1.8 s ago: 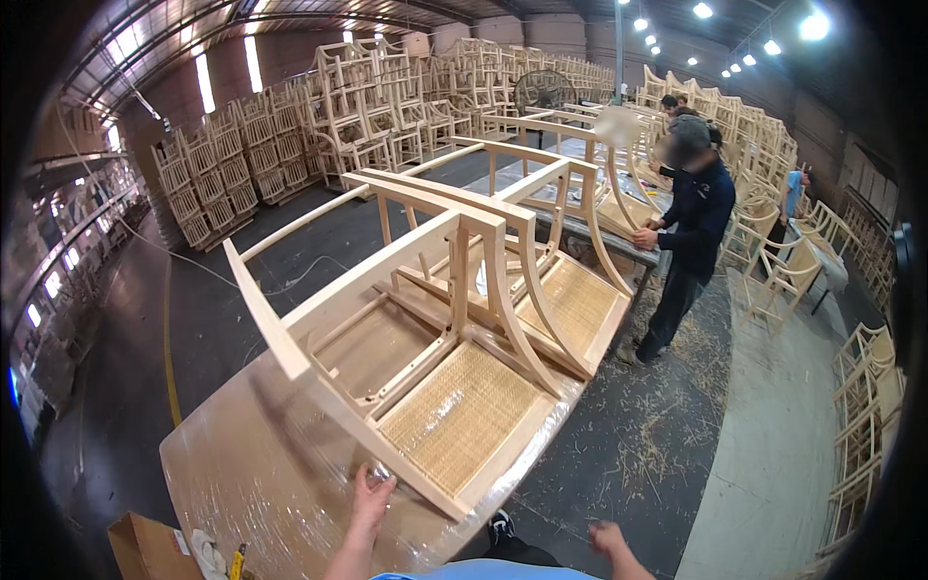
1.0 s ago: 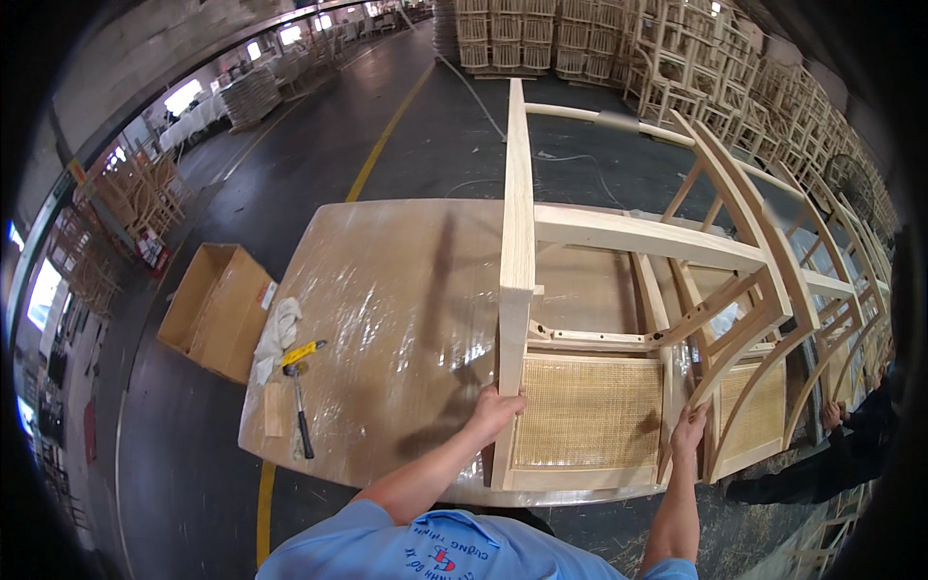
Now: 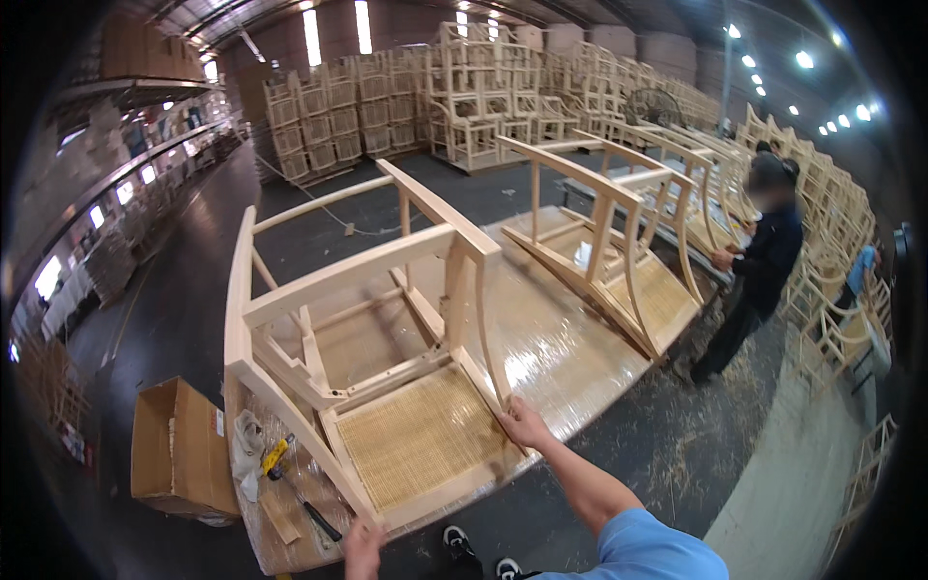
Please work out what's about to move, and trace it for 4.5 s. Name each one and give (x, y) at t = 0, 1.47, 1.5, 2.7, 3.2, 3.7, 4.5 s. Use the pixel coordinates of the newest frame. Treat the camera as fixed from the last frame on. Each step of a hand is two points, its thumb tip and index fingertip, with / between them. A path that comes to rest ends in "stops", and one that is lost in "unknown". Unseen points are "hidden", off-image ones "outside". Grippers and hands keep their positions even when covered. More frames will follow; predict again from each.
left hand: (384, 526)/(373, 510) outside outside (140, 443)/(144, 444) (147, 489)/(153, 494) outside outside
right hand: (496, 413)/(511, 393) (191, 579)/(197, 576) (185, 573)/(191, 571) (184, 512)/(190, 515) (192, 558)/(197, 560) outside outside

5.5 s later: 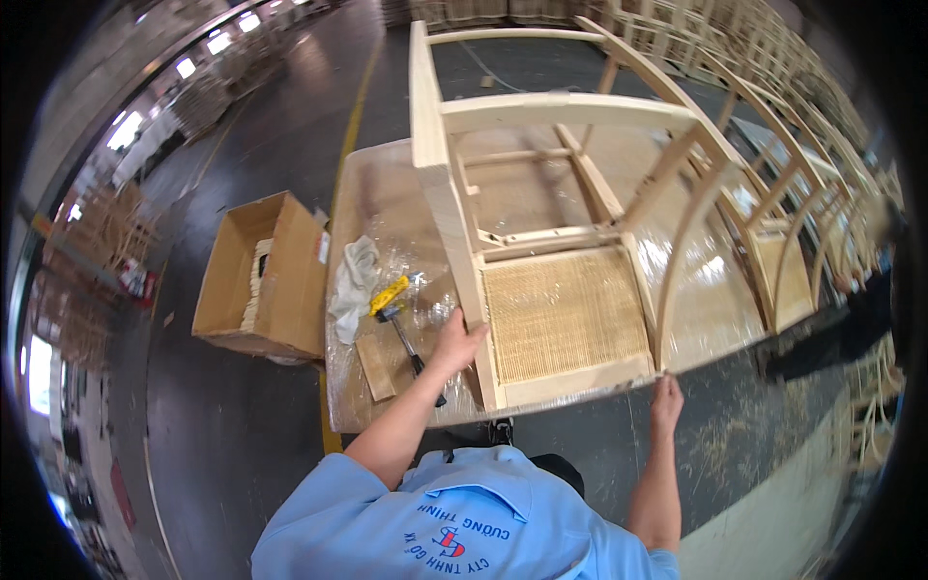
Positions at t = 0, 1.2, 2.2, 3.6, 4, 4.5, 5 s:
thin rattan spline strip: hidden hidden hidden (549, 371) (550, 360) (535, 358) (497, 341)
left hand: (486, 324)/(473, 312) (224, 320)/(224, 319) (293, 275)/(293, 278) (511, 425)/(512, 419) (532, 415)/(529, 404) (525, 409)/(525, 403) (502, 397)/(480, 387)
right hand: (662, 373)/(653, 372) (656, 305)/(656, 301) (550, 471)/(562, 471) (587, 327)/(579, 319) (562, 349)/(550, 358) (543, 341)/(535, 346) (505, 315)/(490, 333)

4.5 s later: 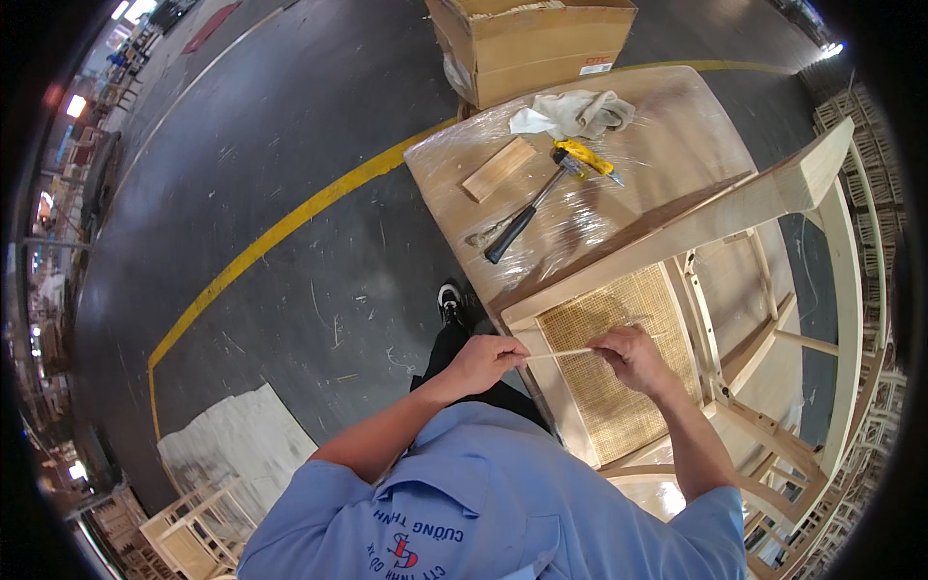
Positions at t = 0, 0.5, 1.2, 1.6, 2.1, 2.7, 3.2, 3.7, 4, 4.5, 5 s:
thin rattan spline strip: (580, 351) (584, 300) (576, 301) hidden hidden hidden (594, 290) (606, 287) stops
left hand: (519, 358)/(525, 354) (522, 324)/(525, 295) (526, 323)/(527, 295) (537, 318)/(523, 298) (528, 319)/(517, 297) (527, 319)/(516, 298) (523, 320)/(513, 298) (524, 321)/(516, 296) (503, 324)/(516, 295) (482, 308)/(499, 297) (416, 203)/(421, 207)
right hand: (599, 353)/(592, 346) (614, 299)/(591, 289) (612, 305)/(583, 282) (600, 303)/(578, 285) (601, 292)/(587, 271) (598, 298)/(586, 268) (603, 297)/(591, 277) (611, 343)/(614, 335) (555, 379)/(554, 377) (506, 309)/(506, 303) (509, 225)/(529, 231)

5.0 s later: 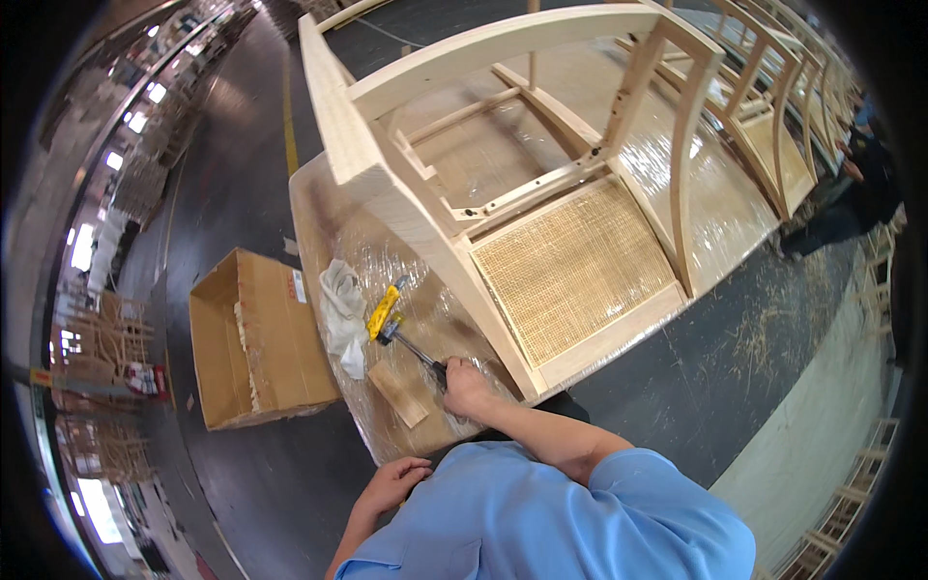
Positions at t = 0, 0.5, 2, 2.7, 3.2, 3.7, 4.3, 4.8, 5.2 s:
black rubber mallet with metal shaft: (419, 355) (469, 412) (513, 281) (505, 278) (507, 270) (500, 271) (509, 284) (517, 295) (567, 361)
left hand: (425, 471)/(430, 464) (445, 391)/(448, 387) (503, 291)/(489, 278) (501, 291)/(485, 277) (502, 291)/(485, 277) (501, 292)/(485, 278) (502, 290)/(488, 279) (501, 287)/(493, 283) (504, 307)/(497, 277)
right hand: (447, 389)/(453, 369) (495, 436)/(496, 415) (533, 314)/(535, 302) (527, 309)/(529, 296) (527, 303)/(528, 285) (528, 299)/(527, 280) (535, 316)/(534, 296) (539, 326)/(541, 310) (573, 395)/(575, 377)

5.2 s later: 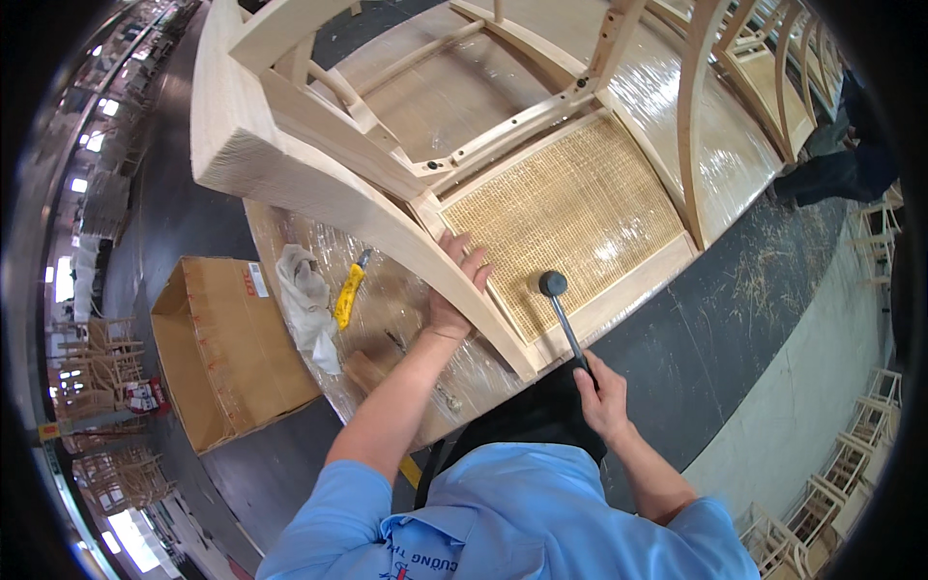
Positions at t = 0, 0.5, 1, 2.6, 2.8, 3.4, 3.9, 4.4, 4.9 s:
black rubber mallet with metal shaft: (570, 333) (565, 385) (555, 380) (563, 381) (564, 360) (534, 331) (548, 327) (511, 274) (517, 271)
left hand: (491, 273)/(480, 239) (497, 320)/(518, 310) (495, 317)/(519, 305) (494, 324)/(519, 305) (494, 320)/(520, 298) (489, 317)/(516, 297) (494, 317)/(521, 300) (492, 321)/(517, 301) (494, 300)/(489, 270)
right hand: (579, 370)/(580, 350) (570, 417)/(573, 399) (561, 413)/(565, 394) (573, 417)/(576, 397) (570, 402)/(574, 379) (552, 370)/(554, 347) (565, 369)/(565, 345) (539, 311)/(538, 295) (544, 307)/(546, 291)

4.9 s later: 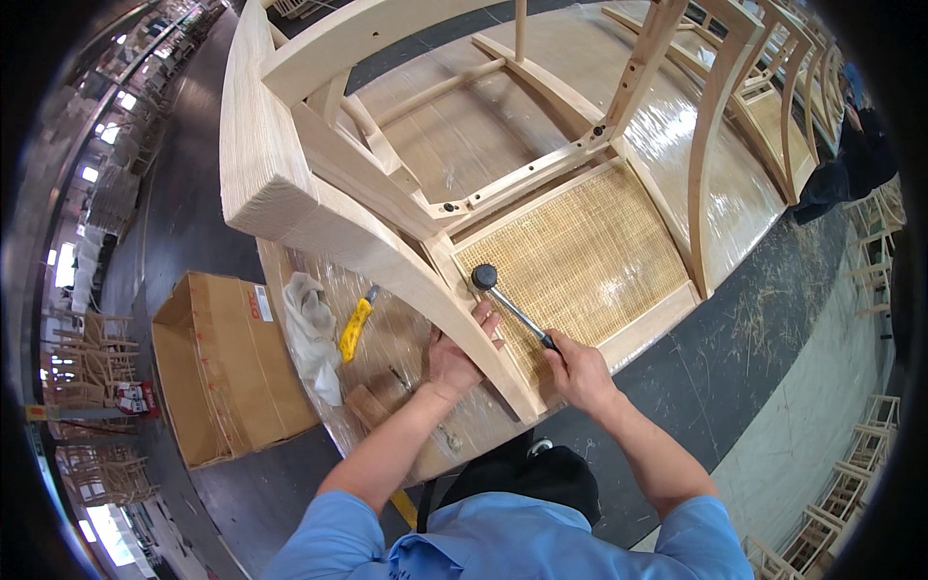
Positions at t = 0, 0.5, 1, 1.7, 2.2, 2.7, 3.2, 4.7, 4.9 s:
black rubber mallet with metal shaft: (522, 316) (525, 307) (522, 290) (504, 282) (549, 363) (571, 415) (562, 401) (530, 352) (546, 359)
left hand: (497, 343)/(494, 314) (500, 341)/(487, 306) (502, 341)/(487, 306) (503, 338)/(487, 301) (514, 358)/(486, 302) (508, 348)/(483, 294) (509, 345)/(485, 292) (509, 346)/(471, 283) (507, 350)/(468, 285)
right hand: (547, 353)/(550, 337) (557, 346)/(555, 327) (549, 327)/(544, 303) (543, 312)/(537, 291) (572, 393)/(569, 374) (578, 445)/(580, 424) (575, 437)/(578, 416) (556, 389)/(556, 365) (566, 401)/(567, 377)

